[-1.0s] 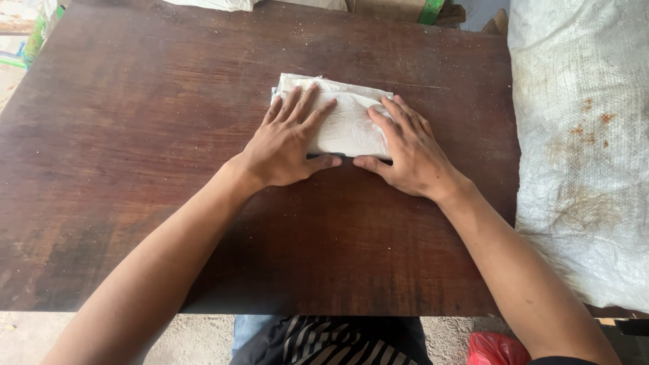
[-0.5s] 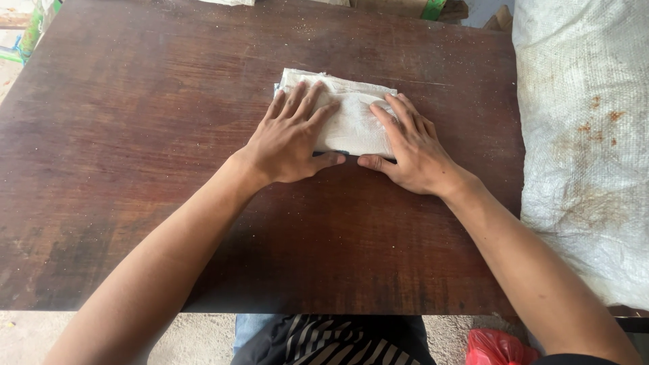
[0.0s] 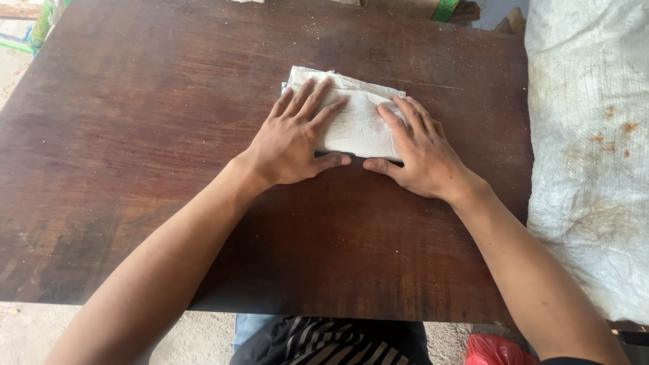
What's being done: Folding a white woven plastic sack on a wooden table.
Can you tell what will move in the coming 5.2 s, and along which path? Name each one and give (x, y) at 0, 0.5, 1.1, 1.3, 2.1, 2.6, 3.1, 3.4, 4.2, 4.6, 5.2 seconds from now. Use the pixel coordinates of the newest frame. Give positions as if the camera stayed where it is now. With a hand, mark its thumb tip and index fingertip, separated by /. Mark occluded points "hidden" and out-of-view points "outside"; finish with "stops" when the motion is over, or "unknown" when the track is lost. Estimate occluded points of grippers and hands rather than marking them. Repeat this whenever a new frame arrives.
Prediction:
folded white woven sack: (347, 113) (349, 113) (350, 111) (351, 111) (351, 114) (350, 105) (365, 109) (370, 112) (354, 127) (357, 136) (352, 150)
left hand: (350, 164)/(344, 96) (344, 161)/(343, 97) (332, 155)/(342, 93) (332, 152)/(343, 94) (318, 146)/(334, 92) (300, 108)/(325, 86) (317, 101)/(342, 87) (338, 152)/(349, 89) (304, 102)/(305, 92) (311, 109)/(312, 103) (318, 133)/(322, 109)
right hand: (368, 170)/(384, 109) (368, 168)/(385, 108) (369, 158)/(382, 108) (369, 160)/(385, 109) (402, 138)/(388, 115) (377, 150)/(414, 85) (441, 107)/(400, 114) (420, 124)/(418, 107) (409, 145)/(415, 106) (403, 150)/(407, 117) (403, 163)/(393, 133)

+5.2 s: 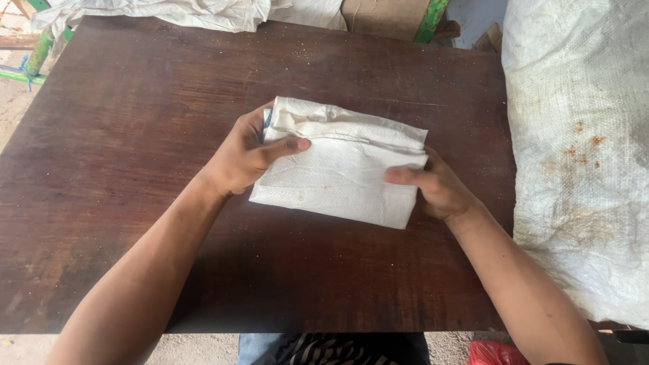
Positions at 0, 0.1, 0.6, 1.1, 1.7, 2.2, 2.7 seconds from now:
folded white woven sack: (341, 162) (344, 164) (445, 201) outside outside outside outside
large stained white woven sack: (581, 164) (581, 164) (581, 164) (581, 164) outside outside outside
left hand: (307, 148)/(310, 124) (309, 146)/(312, 126) (382, 131)/(377, 87) outside outside outside outside
right hand: (390, 172)/(380, 144) (390, 175)/(379, 148) (500, 240)/(511, 205) outside outside outside outside

